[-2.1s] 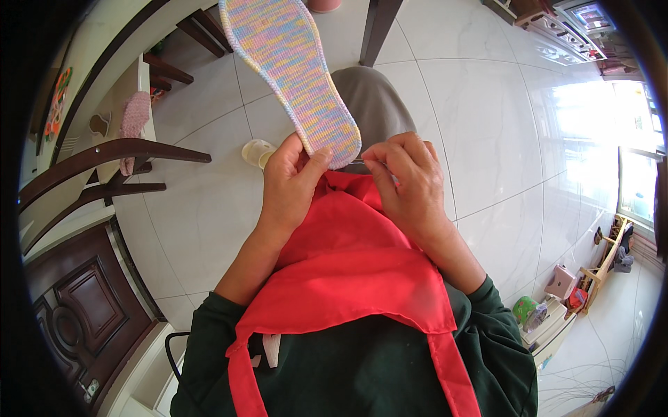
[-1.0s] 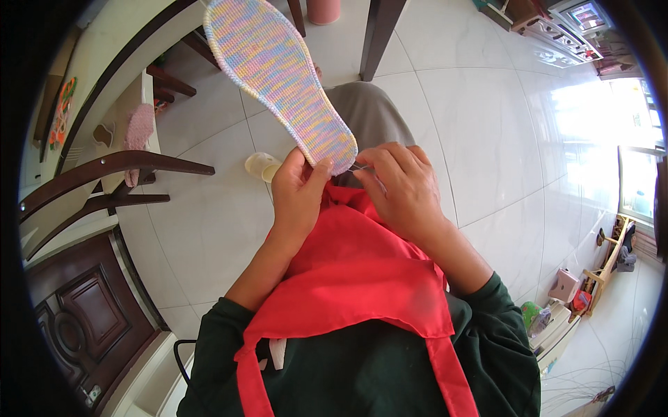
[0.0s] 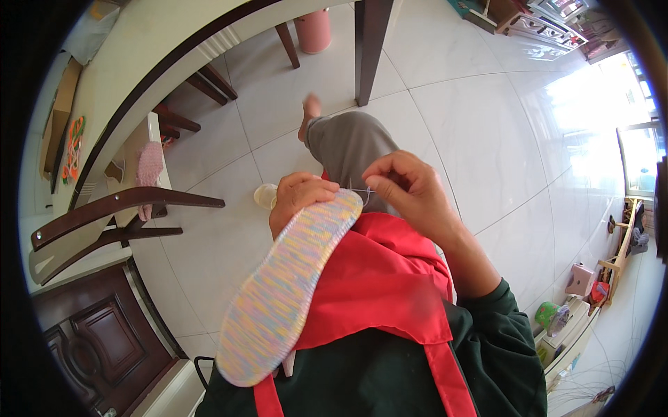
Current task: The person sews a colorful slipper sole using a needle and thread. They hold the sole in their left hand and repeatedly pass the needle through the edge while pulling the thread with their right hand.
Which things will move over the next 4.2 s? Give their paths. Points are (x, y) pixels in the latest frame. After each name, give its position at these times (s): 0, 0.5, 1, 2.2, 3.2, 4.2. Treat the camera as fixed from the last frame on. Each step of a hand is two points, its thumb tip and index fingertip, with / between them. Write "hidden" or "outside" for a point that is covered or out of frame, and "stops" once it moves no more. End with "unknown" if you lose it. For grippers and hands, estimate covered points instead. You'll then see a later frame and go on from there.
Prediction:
multicolored knitted slipper sole: (286, 284) (258, 286) (232, 225) (298, 119) (295, 121) (296, 124)
sewing needle with white thread: (367, 194) (365, 199) (398, 168) (446, 182) (356, 199) (356, 200)
left hand: (340, 209)/(331, 197) (344, 218)/(336, 203) (355, 231)/(355, 226) (327, 187)/(333, 175) stops
right hand: (373, 183)/(372, 177) (365, 184)/(365, 187) (405, 151)/(401, 156) (460, 163)/(457, 159) (371, 202)/(369, 196) (370, 203)/(368, 198)

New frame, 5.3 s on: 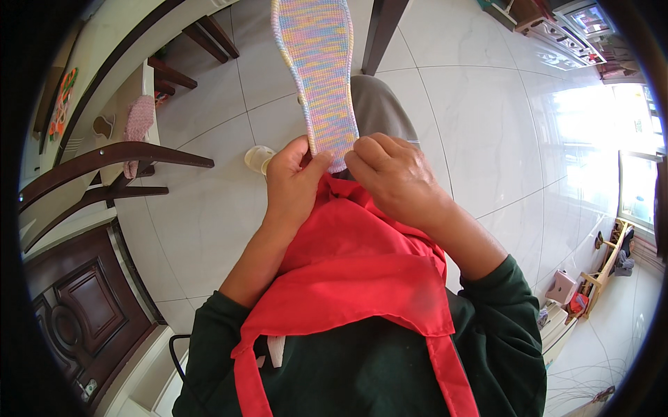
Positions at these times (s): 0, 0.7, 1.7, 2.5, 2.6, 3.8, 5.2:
multicolored knitted slipper sole: (322, 75) (309, 71) (316, 64) (428, 245) (427, 246) (349, 227) (359, 295)
sewing needle with white thread: hidden (361, 154) (352, 154) (344, 154) (345, 153) (338, 144) (363, 170)
left hand: (329, 151)/(332, 142) (331, 144)/(335, 133) (325, 149)/(326, 139) (346, 181)/(354, 173) (347, 182)/(354, 173) (333, 173)/(326, 158) (356, 196)/(361, 191)
right hand: (360, 175)/(365, 170) (374, 156)/(377, 150) (362, 163)/(362, 158) (363, 182)/(369, 158) (363, 181)/(369, 160) (343, 172)/(348, 167) (369, 180)/(371, 182)

